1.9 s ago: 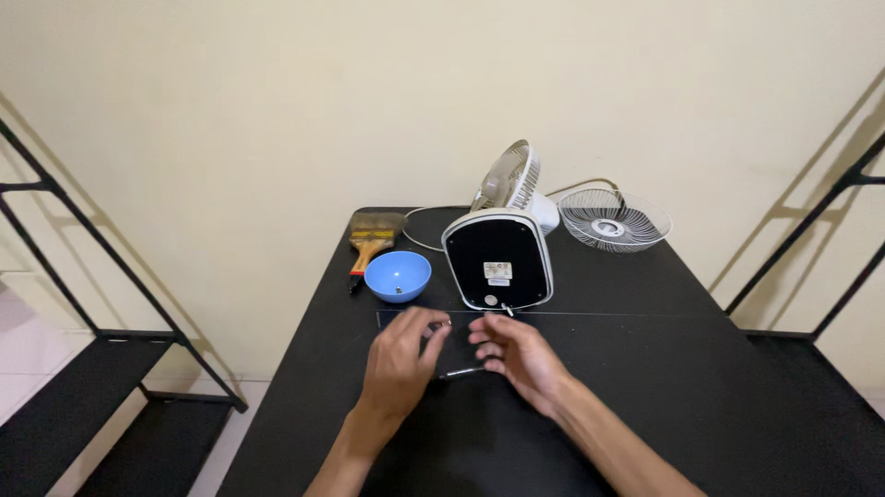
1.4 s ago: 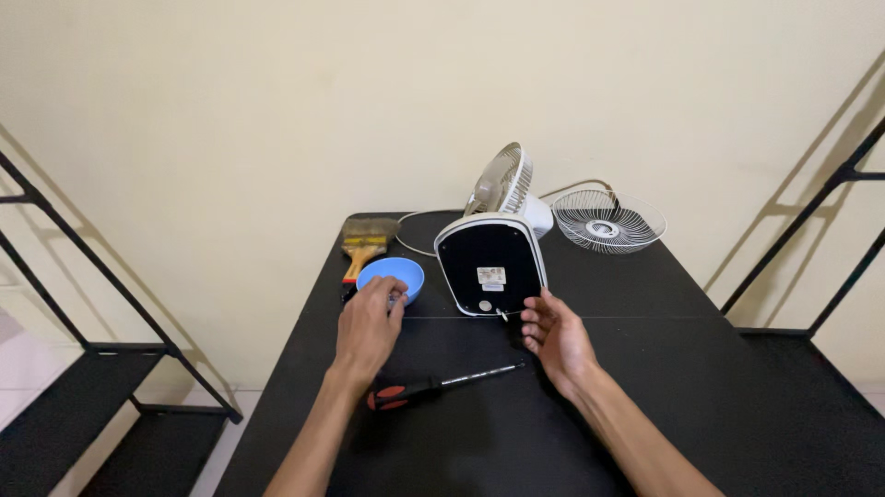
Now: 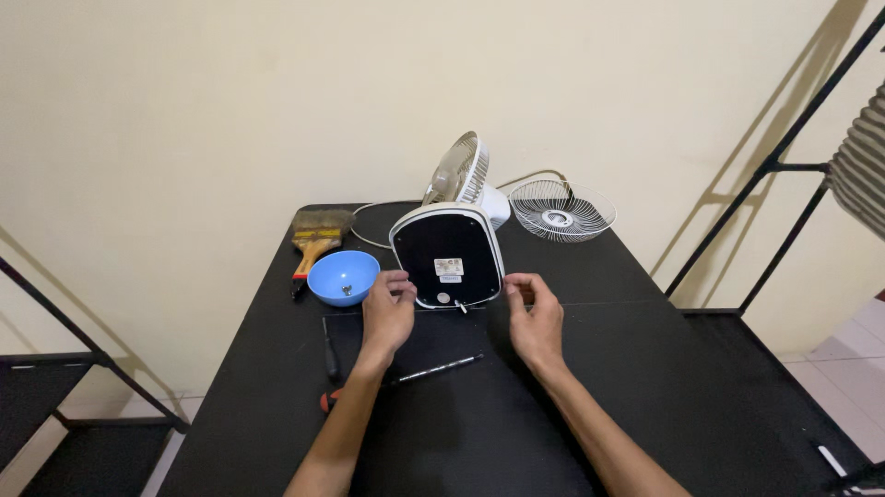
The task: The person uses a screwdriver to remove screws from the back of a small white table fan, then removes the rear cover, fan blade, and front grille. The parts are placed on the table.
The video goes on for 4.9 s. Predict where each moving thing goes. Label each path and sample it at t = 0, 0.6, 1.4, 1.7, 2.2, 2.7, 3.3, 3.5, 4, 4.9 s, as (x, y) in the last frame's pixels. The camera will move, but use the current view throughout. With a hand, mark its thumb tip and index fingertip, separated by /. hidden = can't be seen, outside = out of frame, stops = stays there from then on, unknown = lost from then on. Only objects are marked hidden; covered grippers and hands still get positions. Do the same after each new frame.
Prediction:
small black screwdriver: (329, 352) (329, 352) (329, 352) (329, 352) (329, 352) (329, 352) (320, 364) (317, 368) (331, 346) (504, 320)
left hand: (411, 287)/(403, 274) (401, 297)/(398, 277) (405, 298)/(400, 280) (406, 297)/(405, 282) (412, 297)/(404, 283) (412, 298)/(404, 283) (362, 316)/(342, 317) (339, 337)/(310, 334) (357, 324)/(342, 335) (438, 304)/(426, 299)
right hand: (512, 286)/(506, 280) (487, 301)/(498, 266) (497, 303)/(498, 285) (500, 300)/(503, 284) (488, 306)/(480, 307) (443, 343)/(461, 307) (431, 353)/(446, 330) (432, 350)/(447, 333) (437, 336)/(444, 332) (508, 325)/(507, 311)

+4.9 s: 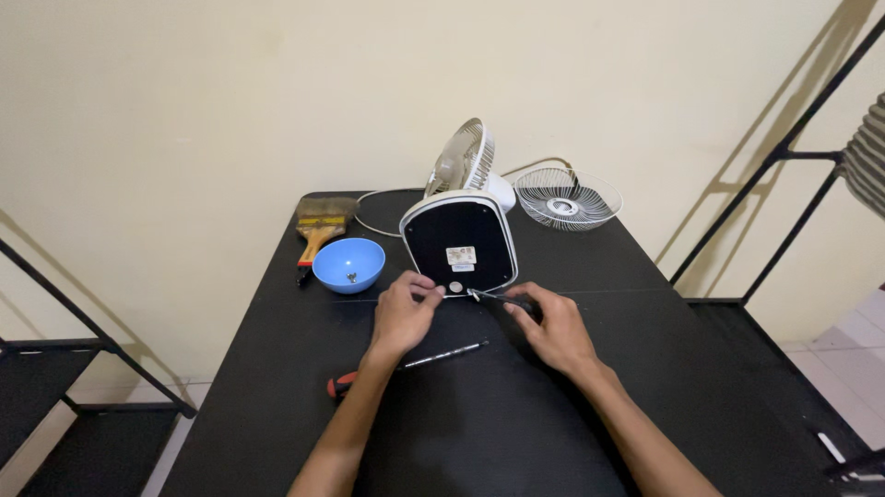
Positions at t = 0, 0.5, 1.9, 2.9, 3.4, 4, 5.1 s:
small black screwdriver: (509, 301) (500, 297) (483, 295) (466, 299) (468, 303) (463, 310) (426, 276)
left hand: (442, 289)/(429, 284) (427, 295)/(400, 260) (427, 302)/(402, 259) (422, 295)/(405, 262) (422, 295)/(406, 263) (424, 291)/(405, 262) (412, 255)/(427, 260)
right hand: (512, 309)/(510, 296) (502, 309)/(506, 298) (493, 299)/(494, 293) (473, 304)/(483, 300) (475, 309)/(481, 301) (473, 319)/(468, 290) (463, 301)/(460, 277)

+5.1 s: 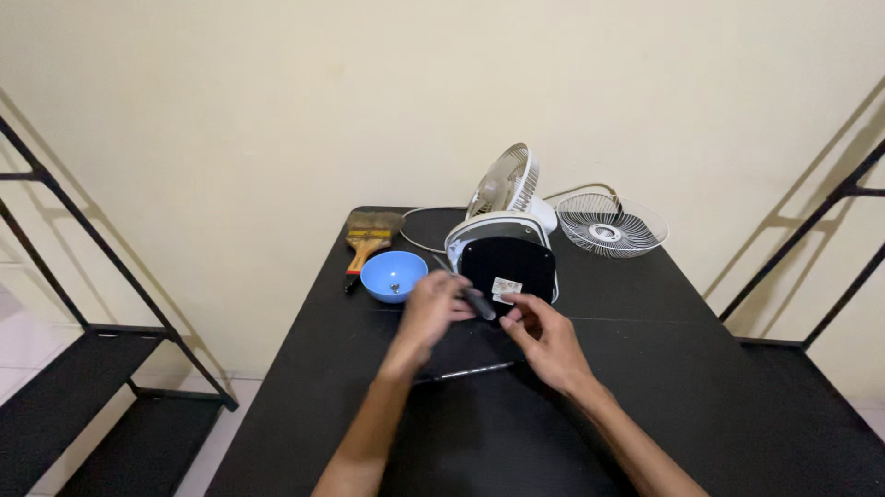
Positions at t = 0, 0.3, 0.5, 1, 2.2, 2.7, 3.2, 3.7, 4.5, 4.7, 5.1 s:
black fan base cover: (506, 279) (506, 279) (506, 279) (506, 279) (506, 290) (531, 294) (674, 304) (658, 299) (646, 301) (638, 295) (638, 295)
red and black screwdriver: (431, 380) (431, 380) (431, 380) (431, 380) (431, 380) (431, 380) (431, 380) (431, 380) (501, 351) (501, 350) (471, 310)
small black screwdriver: (470, 295) (365, 322) (344, 324) (371, 340) stops
left hand: (457, 275)/(471, 279) (364, 290)/(354, 295) (345, 310)/(334, 321) (377, 327)/(354, 332) (480, 332)/(454, 294) (497, 336)/(479, 315) (520, 379)/(517, 343) (497, 375)/(487, 359) (492, 357)/(490, 349) (492, 355)/(489, 348) (487, 313)/(485, 303)
right hand: (504, 322)/(502, 299) (523, 307)/(520, 303) (532, 302)/(530, 301) (541, 302)/(540, 305) (543, 307)/(554, 291) (577, 288)/(580, 280) (727, 316)/(716, 308) (678, 315)/(694, 303) (628, 324)/(645, 314) (611, 324)/(623, 314) (523, 347)/(530, 343)

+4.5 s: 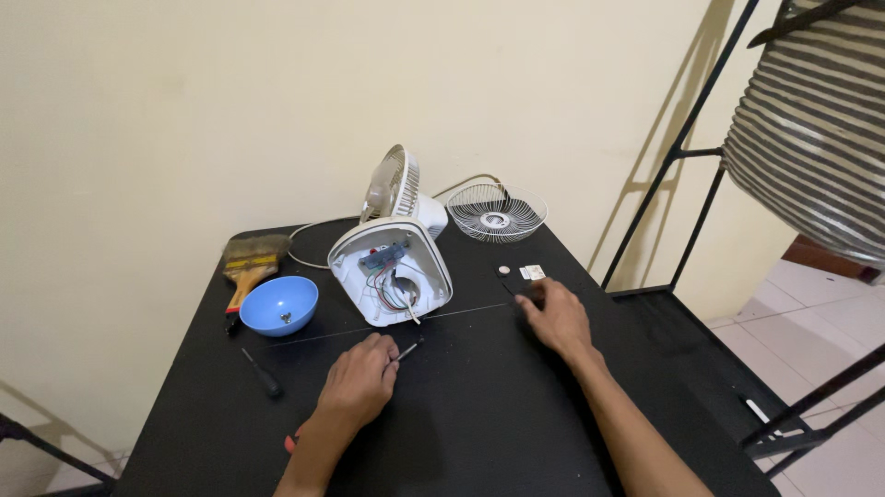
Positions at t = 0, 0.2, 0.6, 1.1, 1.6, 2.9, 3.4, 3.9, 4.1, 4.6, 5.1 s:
red and black screwdriver: (400, 358) (399, 356) (354, 325) (376, 364) (462, 307) (470, 305) (468, 304) (479, 310) (493, 309) (504, 316) (538, 356)
left hand: (394, 365)/(391, 357) (393, 362)/(390, 356) (377, 322)/(375, 312) (362, 308)/(363, 301) (329, 310)/(337, 307) (350, 216)/(364, 233) (350, 224)/(356, 245) (344, 229)/(353, 248) (346, 228)/(353, 249) (347, 232)/(354, 249) (345, 241)/(351, 257)
right hand: (520, 302)/(534, 289) (504, 305)/(514, 293) (421, 348)/(429, 342) (372, 392)/(379, 373) (449, 312)/(451, 323) (456, 306)/(462, 331) (455, 305)/(460, 330) (480, 314)/(494, 310) (492, 316)/(507, 308) (507, 326)/(522, 310) (483, 294)/(501, 294)

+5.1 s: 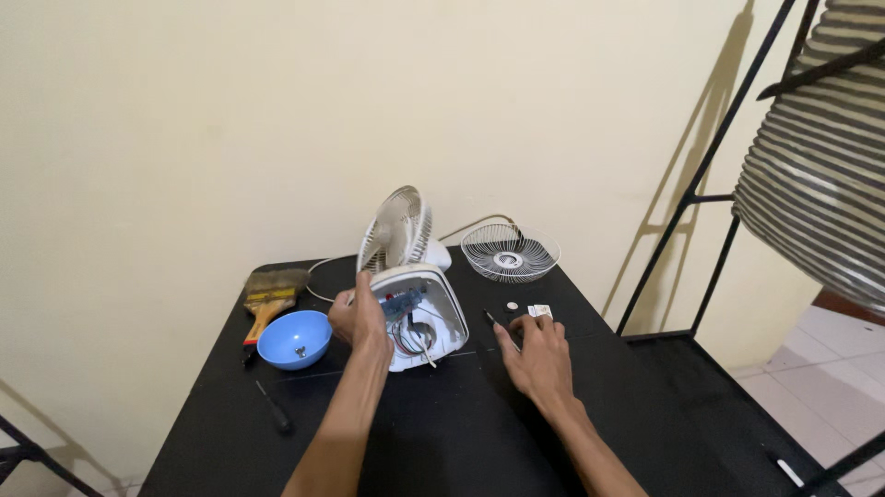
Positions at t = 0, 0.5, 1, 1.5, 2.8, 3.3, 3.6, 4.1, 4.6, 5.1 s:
white table fan: (409, 277) (409, 276) (406, 284) (419, 289) (415, 321) (421, 311) stops
translucent fan blade: (394, 232) (394, 232) (394, 232) (394, 232) (394, 232) (394, 232) (394, 232) (394, 232) (393, 275) (417, 267)
left hand: (367, 273)/(372, 288) (380, 299)/(382, 315) (397, 342)/(394, 352) (410, 383)/(395, 370) (423, 395)/(377, 342) (417, 384)/(376, 343) (406, 368)/(369, 334) (399, 304)/(356, 278) (401, 294)/(391, 272) (422, 289)/(391, 264)
right hand: (499, 329)/(517, 330) (483, 280)/(484, 296) (459, 255)/(460, 258) (454, 280)/(449, 261) (452, 318)/(451, 282) (464, 311)/(454, 289) (498, 286)/(495, 263) (466, 305)/(545, 257) (396, 299)/(422, 240) (429, 286)/(456, 247)

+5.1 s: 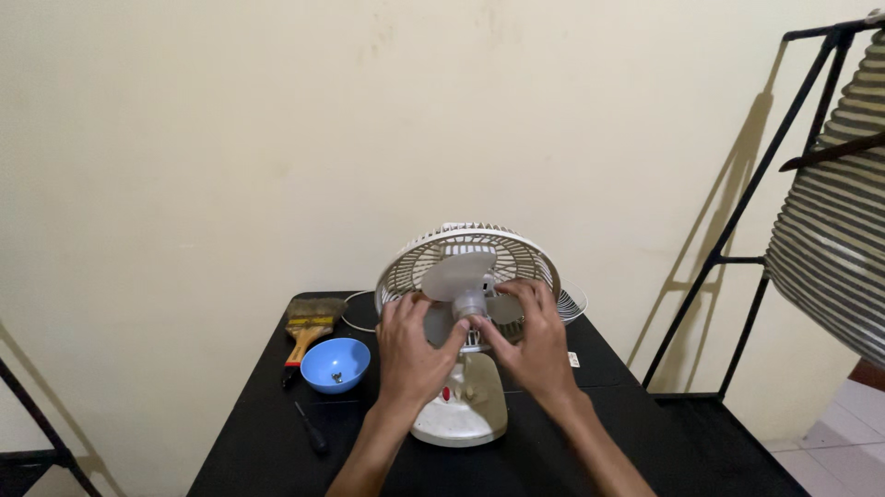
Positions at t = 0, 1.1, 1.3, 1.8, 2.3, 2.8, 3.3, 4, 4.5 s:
left hand: (467, 324)/(439, 299) (471, 338)/(454, 308) (472, 340)/(455, 307) (475, 339)/(457, 301) (478, 338)/(456, 298) (474, 327)/(452, 298) (448, 289)/(446, 291) (445, 284)/(449, 303) (463, 329)/(451, 302)
right hand: (474, 321)/(499, 288) (479, 341)/(484, 292) (481, 338)/(483, 294) (474, 331)/(479, 289) (471, 330)/(478, 286) (470, 322)/(479, 286) (454, 303)/(483, 282) (450, 308)/(480, 296) (470, 327)/(481, 289)

